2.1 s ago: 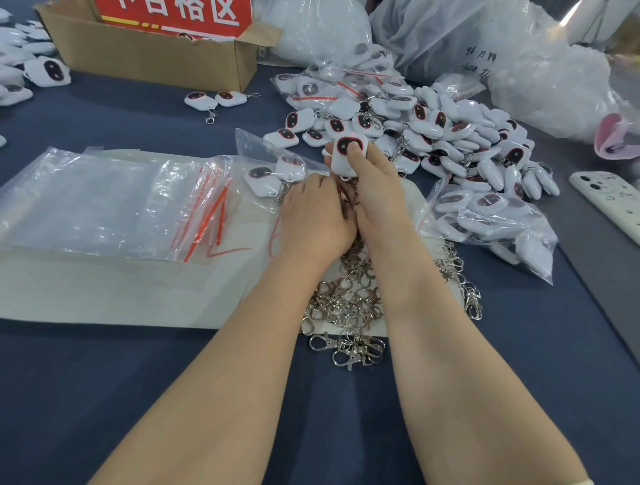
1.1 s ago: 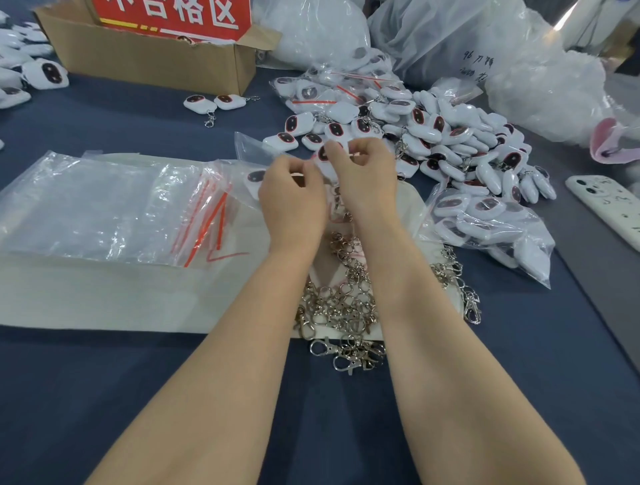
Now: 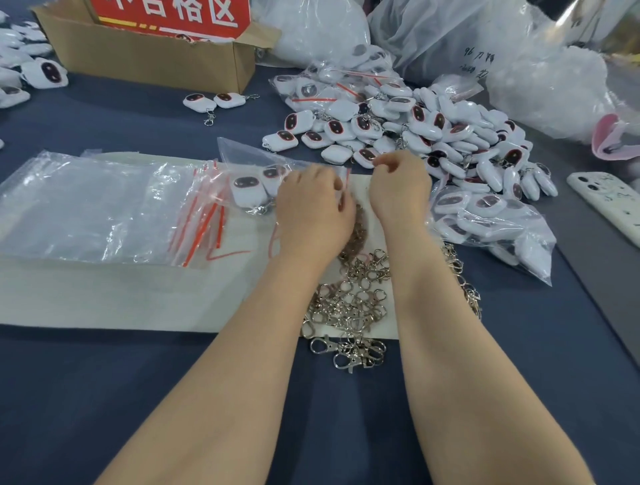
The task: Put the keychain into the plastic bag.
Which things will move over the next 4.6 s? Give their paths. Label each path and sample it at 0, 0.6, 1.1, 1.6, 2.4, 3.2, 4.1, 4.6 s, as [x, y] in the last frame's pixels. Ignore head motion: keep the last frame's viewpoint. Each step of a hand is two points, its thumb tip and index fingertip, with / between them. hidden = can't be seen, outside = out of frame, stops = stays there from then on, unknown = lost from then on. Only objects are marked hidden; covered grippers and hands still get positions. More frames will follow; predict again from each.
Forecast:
white keychain with dark oval face: [367, 157] [367, 157] [367, 157] [368, 156] [349, 171] [363, 157] [352, 158] [354, 156]
left hand: [344, 178]/[338, 179] [344, 190]/[342, 187] [343, 191]/[343, 187] [350, 195]/[343, 189] [348, 198]/[342, 189] [356, 202]/[346, 193] stops
right hand: [388, 170]/[374, 161] [363, 182]/[378, 178] [361, 181]/[382, 176] [377, 157]/[390, 150] [351, 178]/[367, 179] [347, 159]/[347, 151] [352, 150]/[340, 150] [343, 171]/[339, 151]

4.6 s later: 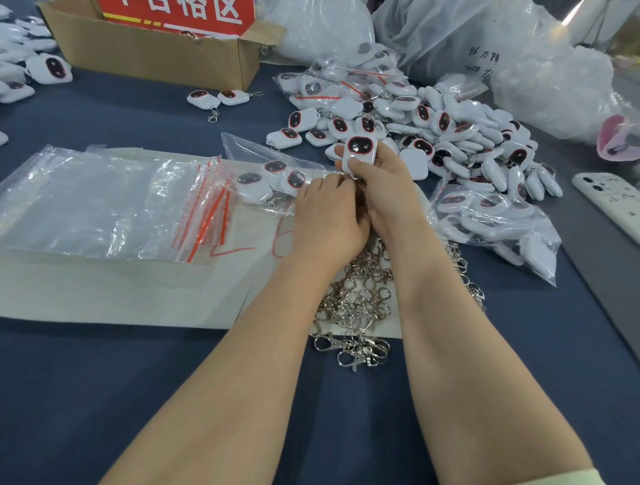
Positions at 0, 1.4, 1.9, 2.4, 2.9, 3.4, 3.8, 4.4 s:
clear zip bag with red seal, partly filled with keychains: [281, 177] [264, 182] [267, 183] [279, 183] [280, 182] [274, 184] [281, 183] [290, 186]
white keychain with dark oval face: [295, 181] hidden [278, 193] [286, 195] [286, 195] hidden hidden hidden
white keychain with dark oval face: [359, 153] [340, 153] hidden hidden hidden hidden hidden hidden
white keychain with dark oval face: [414, 163] [414, 163] [414, 163] [414, 163] [406, 150] [393, 146] [399, 149] [391, 156]
left hand: [360, 204]/[350, 191] [326, 153]/[332, 158] [343, 156]/[346, 162] [359, 196]/[355, 193] [365, 191]/[356, 192] [354, 186]/[345, 170] [363, 184]/[353, 177] [369, 192]/[369, 190]
right hand: [348, 168]/[344, 148] [336, 153]/[340, 148] [342, 181]/[329, 186] [375, 180]/[390, 181] [399, 143]/[417, 140] [385, 147]/[388, 150] [390, 146]/[393, 146] [394, 142]/[380, 146]

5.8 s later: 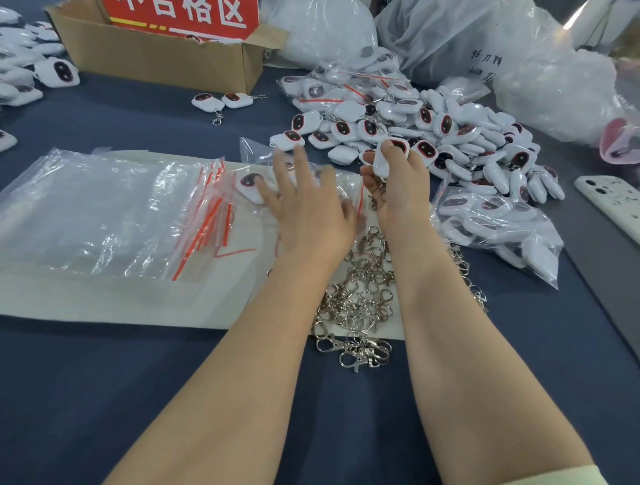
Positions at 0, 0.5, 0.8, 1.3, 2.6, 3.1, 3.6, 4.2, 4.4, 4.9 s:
clear zip bag with red seal, partly filled with keychains: [290, 180] [297, 182] [297, 182] [291, 181] [284, 179] [271, 179] [273, 178] [281, 184] stops
white keychain with dark oval face: [389, 157] [394, 156] [395, 157] [381, 152] [380, 130] [347, 150] hidden hidden hidden hidden
left hand: [342, 194]/[326, 165] [363, 199]/[368, 161] [376, 198]/[381, 192] [365, 205]/[348, 189] [344, 183]/[339, 193] [325, 162]/[329, 170] [334, 153]/[341, 157] [353, 183]/[348, 180] stops
right hand: [383, 147]/[382, 148] [387, 146]/[385, 149] [392, 147]/[383, 150] [365, 145]/[369, 147] [374, 130]/[374, 136] [345, 141]/[368, 140] [334, 172]/[328, 167] [372, 177]/[380, 160] [368, 177]/[383, 159] [373, 164]/[401, 157]

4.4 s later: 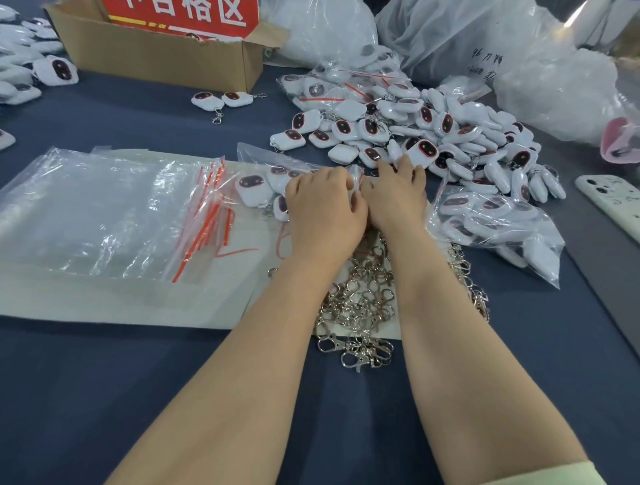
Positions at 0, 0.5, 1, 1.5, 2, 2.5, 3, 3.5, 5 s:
white keychain with dark oval face: [394, 150] [402, 152] [390, 144] [391, 150] [380, 152] [378, 154] [373, 148] [351, 154] hidden
left hand: [354, 182]/[350, 182] [352, 184]/[348, 182] [356, 184]/[350, 183] [356, 187]/[351, 186] [357, 188]/[351, 187] [361, 193]/[353, 187] [360, 198]/[346, 194] [336, 167]/[337, 173] [369, 185]/[360, 193]
right hand: [369, 176]/[384, 158] [375, 163]/[402, 156] [385, 145]/[384, 146] [381, 146]/[381, 143] [367, 146]/[366, 146] [383, 147]/[366, 147] [368, 152]/[364, 145] [352, 148]/[361, 155] [380, 176]/[388, 170]

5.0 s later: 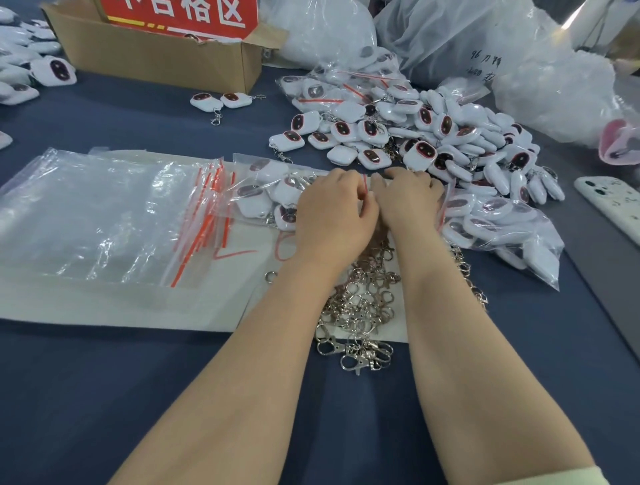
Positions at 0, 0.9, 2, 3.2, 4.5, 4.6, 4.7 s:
clear zip bag with red seal, partly filled with keychains: [286, 191] [287, 191] [287, 191] [287, 191] [301, 189] stops
white keychain with dark oval face: [420, 155] [414, 160] [384, 174] [378, 166] stops
left hand: [368, 186]/[359, 194] [369, 187]/[361, 195] [366, 188]/[360, 195] [343, 180]/[330, 163] [323, 183]/[290, 166] [324, 185]/[294, 171] [325, 185]/[297, 178]
right hand: [379, 177]/[386, 171] [392, 182]/[393, 176] [409, 149]/[399, 171] [370, 168]/[388, 152] stops

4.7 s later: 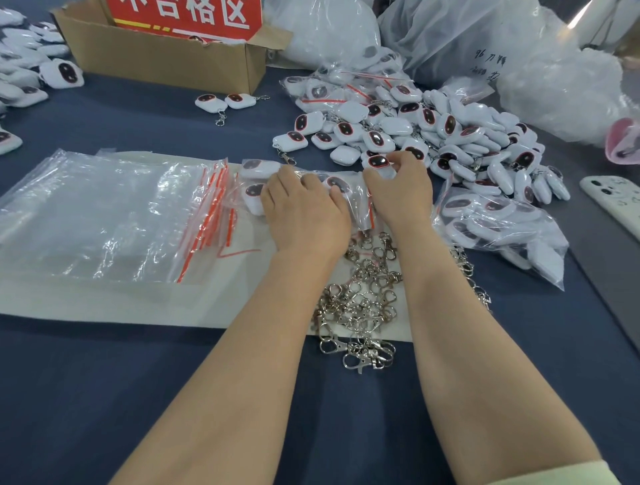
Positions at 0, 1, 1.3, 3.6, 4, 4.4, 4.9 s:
clear zip bag with red seal, partly filled with keychains: [305, 190] [300, 201] stops
white keychain with dark oval face: [379, 165] [379, 165] [378, 164] hidden [409, 152] [402, 152] [398, 157]
left hand: [328, 185]/[300, 178] [346, 176]/[333, 161] [350, 167]/[336, 153] unknown

